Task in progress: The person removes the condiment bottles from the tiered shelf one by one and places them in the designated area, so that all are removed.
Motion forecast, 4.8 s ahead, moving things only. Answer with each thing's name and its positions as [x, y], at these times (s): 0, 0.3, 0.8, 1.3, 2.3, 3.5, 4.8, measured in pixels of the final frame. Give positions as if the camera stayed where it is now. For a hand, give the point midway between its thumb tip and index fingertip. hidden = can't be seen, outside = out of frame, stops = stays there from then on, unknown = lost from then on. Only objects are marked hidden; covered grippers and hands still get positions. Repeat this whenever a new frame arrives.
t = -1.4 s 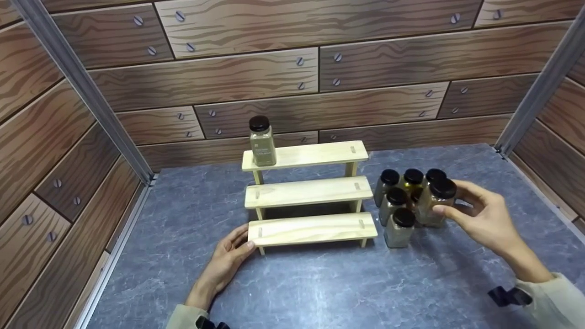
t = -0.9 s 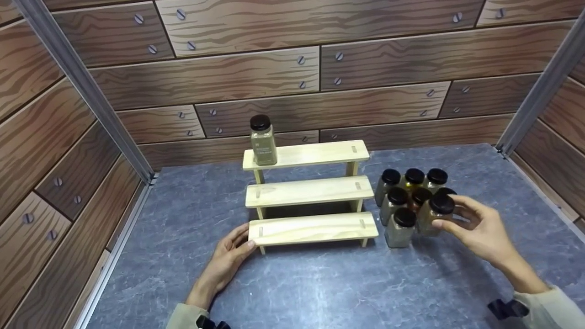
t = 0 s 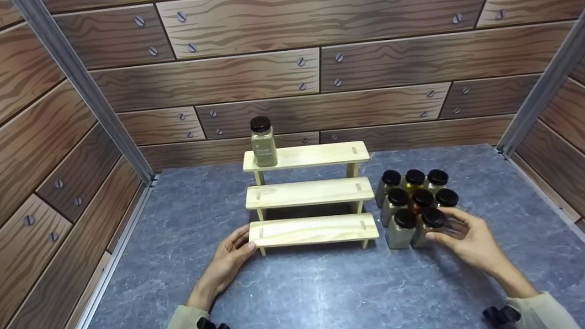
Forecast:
right hand: [435, 227] [434, 228] [434, 228] [436, 213] [362, 172] [285, 143] [276, 147]

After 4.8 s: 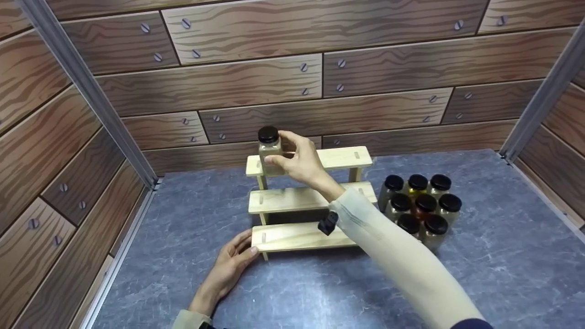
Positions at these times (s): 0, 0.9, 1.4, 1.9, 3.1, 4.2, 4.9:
black-capped labeled jar of pale green spice: [271, 152] [303, 169] [332, 177] [364, 183] [437, 192] [473, 207] [462, 225]
right hand: [279, 151] [310, 168] [337, 178] [368, 182] [445, 192] [479, 206] [466, 225]

